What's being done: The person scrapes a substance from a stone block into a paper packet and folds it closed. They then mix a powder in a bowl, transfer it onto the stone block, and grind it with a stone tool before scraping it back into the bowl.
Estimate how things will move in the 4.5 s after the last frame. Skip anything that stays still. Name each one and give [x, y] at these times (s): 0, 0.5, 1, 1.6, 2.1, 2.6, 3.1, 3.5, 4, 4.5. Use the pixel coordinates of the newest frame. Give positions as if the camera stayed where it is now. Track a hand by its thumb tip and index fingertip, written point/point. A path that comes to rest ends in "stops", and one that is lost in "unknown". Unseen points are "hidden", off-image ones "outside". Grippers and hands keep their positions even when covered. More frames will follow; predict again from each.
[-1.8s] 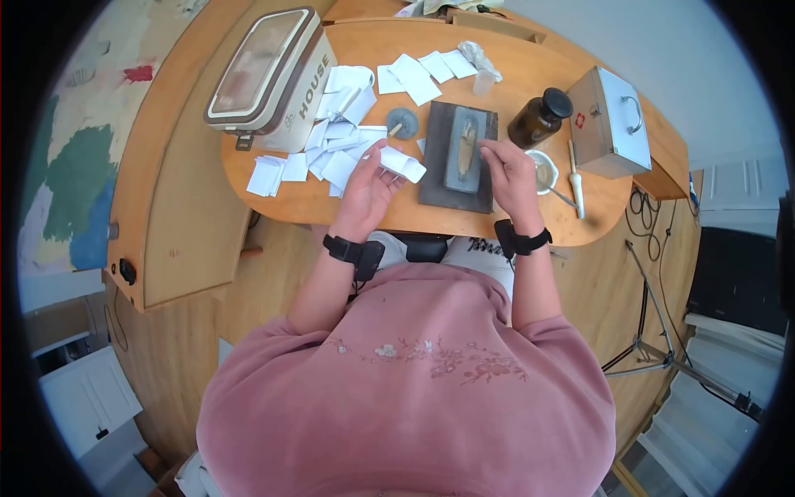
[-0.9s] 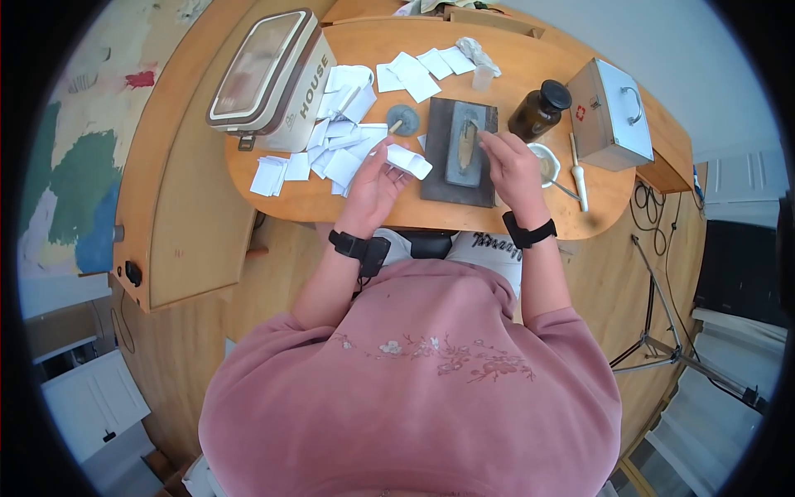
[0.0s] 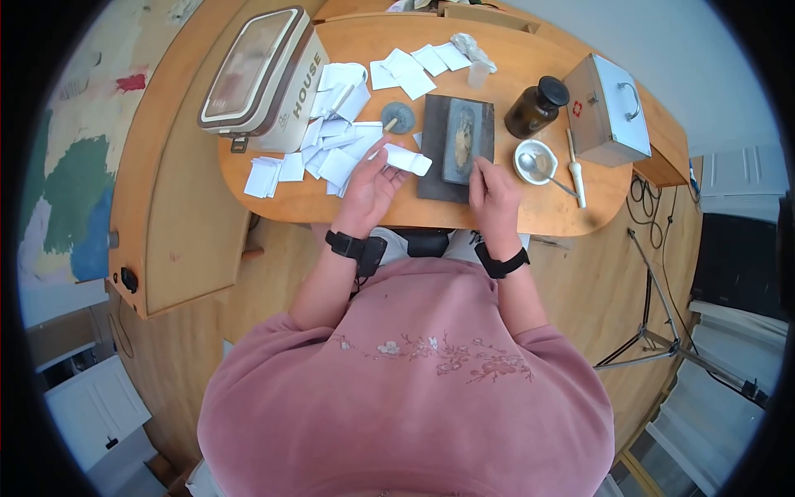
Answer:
small metal spatula: [470, 152] [468, 166] [478, 158] [437, 166] [471, 136] [466, 150] [466, 157] [459, 167] [461, 164] [478, 158]
white paper packet: [406, 159] [408, 158] [425, 149] [426, 154] [415, 155] [411, 157] [414, 159] [413, 159] [414, 159] [427, 152]
left hand: [378, 150]/[391, 136] [382, 154]/[388, 138] [401, 145]/[404, 128] [399, 148]/[411, 133] [383, 150]/[398, 137] [383, 153]/[391, 143] [387, 155]/[394, 144] [386, 156]/[392, 144] [386, 156]/[393, 144] [398, 147]/[408, 135]
right hand: [474, 168]/[476, 160] [473, 175]/[469, 172] [492, 174]/[486, 169] [451, 184]/[449, 173] [481, 159]/[480, 147] [477, 179]/[470, 163] [473, 185]/[470, 171] [457, 188]/[458, 178] [459, 180]/[458, 171] [488, 174]/[485, 165]

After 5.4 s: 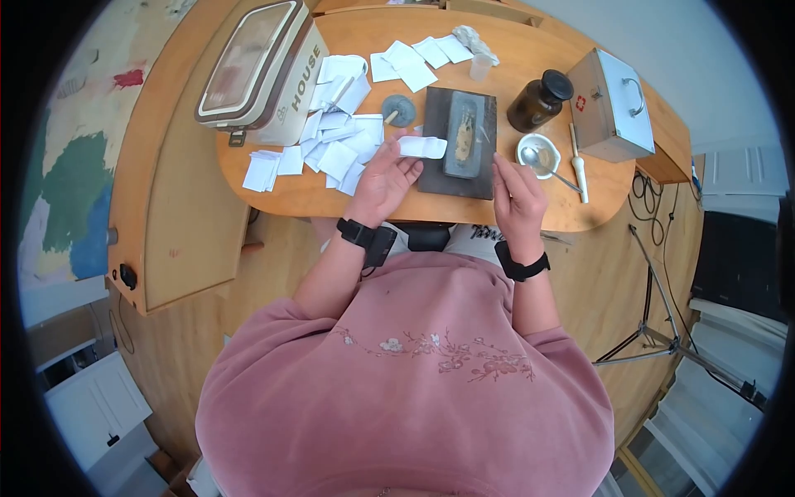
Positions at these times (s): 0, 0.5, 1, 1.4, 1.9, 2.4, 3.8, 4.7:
small metal spatula: [486, 140] [475, 159] [474, 125] [468, 127] [463, 153] [469, 135] [461, 157] [450, 156]
right hand: [494, 173]/[494, 158] [478, 188]/[481, 170] [483, 153]/[481, 141] [473, 155]/[475, 145] [472, 174]/[469, 163] [474, 165]/[474, 159] [459, 175]/[459, 166] [465, 169]/[459, 161]

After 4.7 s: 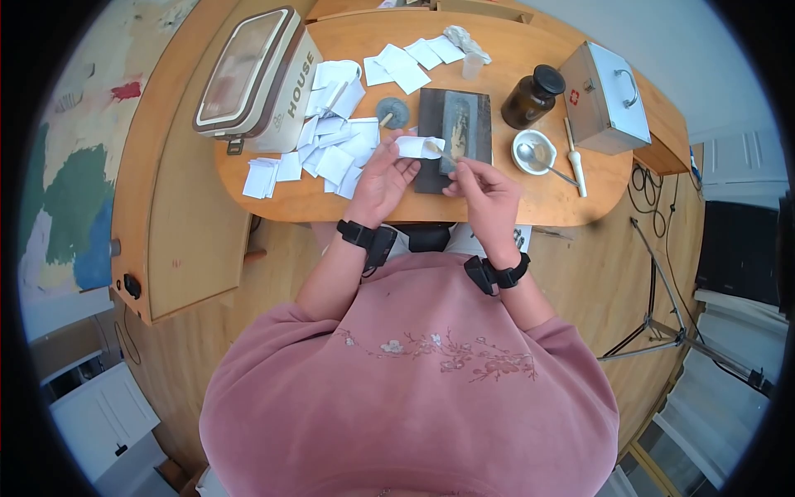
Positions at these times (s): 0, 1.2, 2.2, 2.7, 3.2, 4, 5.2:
small metal spatula: [445, 155] [453, 160] [425, 160] [458, 143] [457, 158] stops
white paper packet: [420, 147] [416, 151] [416, 152] [414, 148] [439, 163] [412, 202] [330, 150]
left hand: [390, 145]/[401, 132] [386, 150]/[399, 137] [386, 148]/[398, 135] [387, 149]/[395, 135] [433, 159]/[430, 136] [407, 189]/[408, 179] [335, 144]/[331, 147]
right hand: [460, 167]/[454, 160] [452, 178]/[454, 168] [445, 173]/[442, 163] [459, 171]/[464, 155] [450, 156]/[451, 149] [420, 194]/[420, 184] [446, 183]/[449, 185]

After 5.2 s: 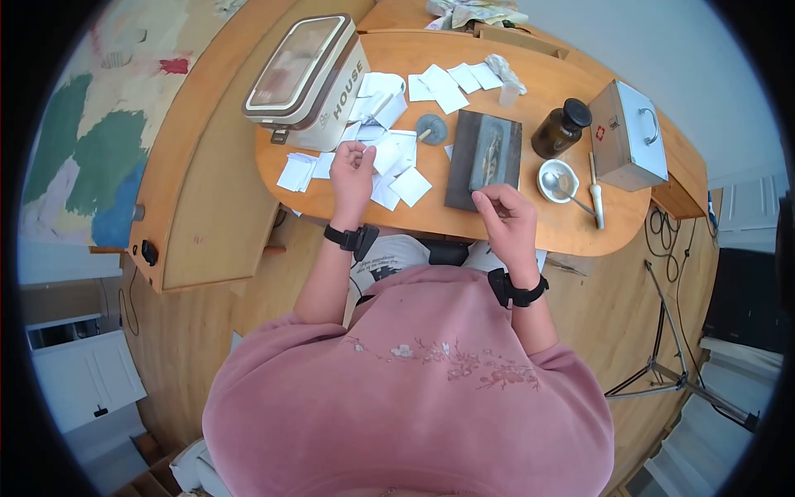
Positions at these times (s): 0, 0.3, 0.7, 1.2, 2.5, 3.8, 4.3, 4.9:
small metal spatula: [487, 173] [487, 173] [487, 173] [487, 173] [487, 173] [487, 173] [486, 173] [499, 147]
white paper packet: [369, 154] [377, 138] hidden hidden hidden hidden hidden hidden
white paper packet: [447, 93] [447, 93] [447, 93] [447, 93] [461, 215] [437, 199] [430, 185] [430, 187]
left hand: [375, 149]/[370, 152] [386, 141]/[372, 132] [451, 84]/[443, 75] [438, 84]/[432, 81] [456, 220]/[457, 206] [425, 179]/[438, 179] [412, 167]/[422, 164] [411, 167]/[420, 164]
right hand: [475, 197]/[477, 199] [485, 197]/[487, 198] [520, 197]/[523, 200] [540, 203]/[543, 208] [468, 240]/[470, 210] [483, 220]/[491, 191] [488, 186]/[489, 175] [510, 159]/[510, 152]

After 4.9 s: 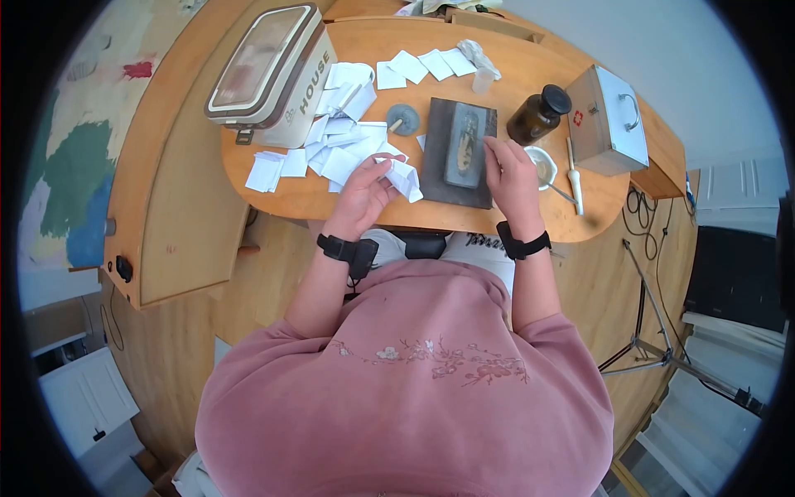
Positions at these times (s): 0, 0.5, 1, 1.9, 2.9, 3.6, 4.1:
small metal spatula: [476, 137] [469, 150] [474, 135] [465, 161] [466, 149] [467, 164] [471, 163]
right hand: [487, 149]/[487, 141] [479, 157]/[479, 150] [481, 157]/[481, 150] [476, 172]/[473, 162] [477, 168]/[475, 161] [476, 180]/[473, 170] [470, 183]/[471, 174]

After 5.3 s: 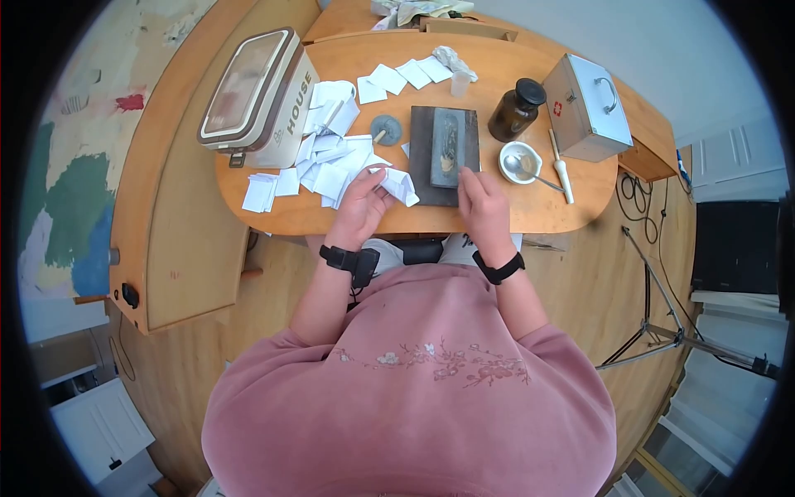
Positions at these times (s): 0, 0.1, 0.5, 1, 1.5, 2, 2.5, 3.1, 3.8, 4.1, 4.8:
small metal spatula: [456, 162] [453, 168] [443, 172] [455, 173] [459, 178] [449, 186] [450, 173] [454, 170] [434, 186] [457, 167] [447, 175]
white paper packet: [399, 185] [399, 182] [397, 179] [411, 172] [419, 165] [411, 173] [398, 175] [407, 173] [420, 174] [410, 174] [399, 173]
left hand: [378, 172]/[388, 166] [378, 171]/[389, 164] [375, 172]/[386, 163] [386, 169]/[393, 159] [396, 162]/[404, 150] [385, 169]/[395, 158] [372, 175]/[381, 161] [382, 171]/[390, 159] [392, 168]/[403, 159] [382, 170]/[393, 162] [369, 171]/[381, 160]
right hand: [461, 183]/[461, 173] [455, 190]/[455, 178] [440, 191]/[442, 180] [461, 180]/[456, 175] [474, 190]/[467, 182] [460, 196]/[460, 183] [451, 192]/[451, 180] [467, 180]/[459, 175] [447, 204]/[443, 191] [465, 189]/[465, 176] [456, 200]/[446, 185]

